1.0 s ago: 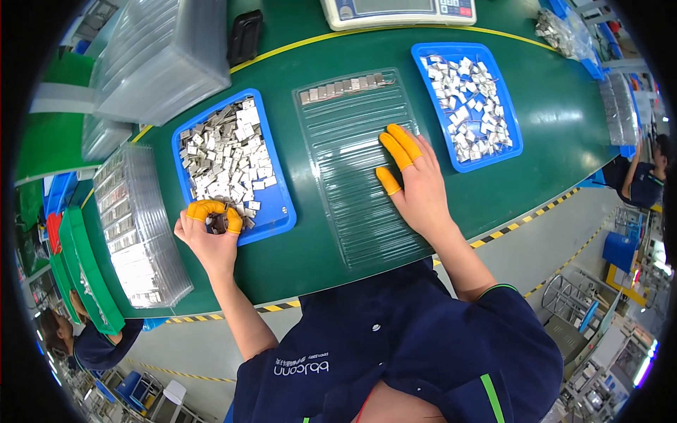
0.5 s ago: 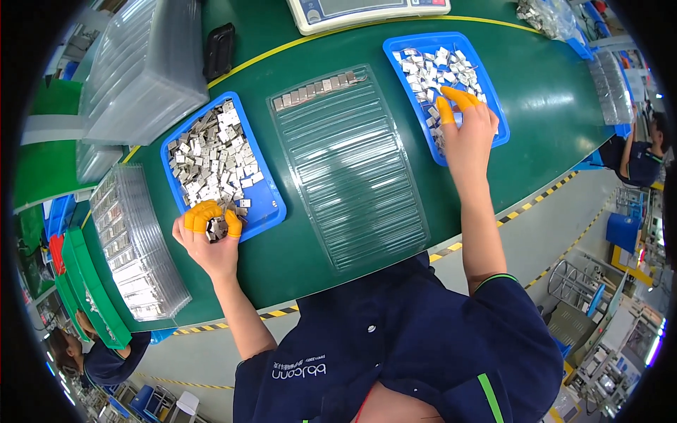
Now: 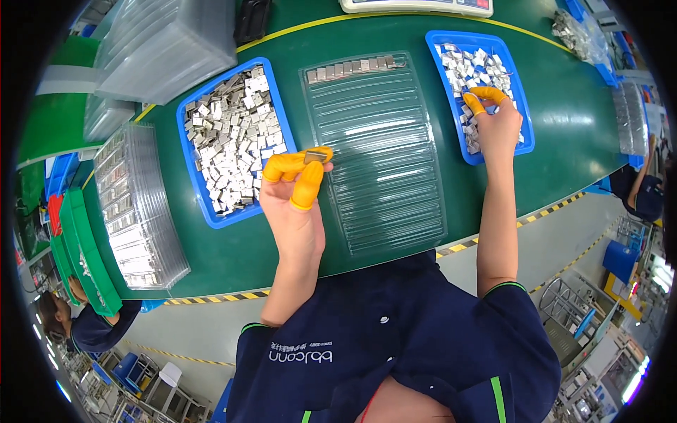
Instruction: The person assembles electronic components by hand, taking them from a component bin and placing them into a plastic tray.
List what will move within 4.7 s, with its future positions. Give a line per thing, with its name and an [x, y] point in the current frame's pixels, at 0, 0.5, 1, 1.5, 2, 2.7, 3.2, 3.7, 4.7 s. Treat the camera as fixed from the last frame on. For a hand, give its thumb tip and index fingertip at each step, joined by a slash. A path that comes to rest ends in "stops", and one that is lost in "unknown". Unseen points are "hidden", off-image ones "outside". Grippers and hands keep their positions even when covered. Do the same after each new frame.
small metal connector shell: [315, 158] [345, 169] [372, 179] [373, 189] [366, 182] [336, 126] [317, 92] stops
small white connector insert: hidden [440, 137] [384, 180] [382, 190] hidden hidden hidden hidden hidden
left hand: [314, 168]/[302, 159] [363, 185]/[357, 163] [363, 191]/[358, 171] [360, 196]/[355, 175] [353, 192]/[356, 172] [297, 204]/[293, 190] [270, 144]/[261, 125] [261, 117]/[250, 112] [310, 173]/[306, 159]
right hand: [474, 103]/[480, 96] [445, 146]/[452, 121] [398, 186]/[400, 167] [394, 195]/[393, 174] [370, 187]/[366, 170] [338, 91]/[332, 81] [405, 122]/[402, 108] [486, 122]/[486, 108] [501, 106]/[505, 94]

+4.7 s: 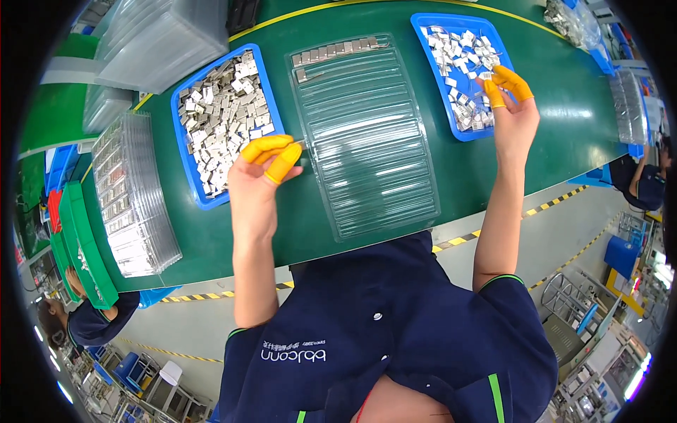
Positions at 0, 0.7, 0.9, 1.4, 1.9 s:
small metal connector shell: [301, 144] [350, 136] [349, 141] [365, 170] [328, 137]
small white connector insert: [486, 76] [391, 117] [359, 137] [372, 169] [334, 137]
left hand: [294, 152]/[289, 139] [341, 146]/[337, 127] [342, 155]/[336, 135] [355, 183]/[353, 157] [319, 152]/[315, 136]
right hand: [488, 83]/[491, 72] [402, 123]/[402, 107] [372, 141]/[370, 124] [372, 178]/[361, 161] [343, 151]/[341, 125]

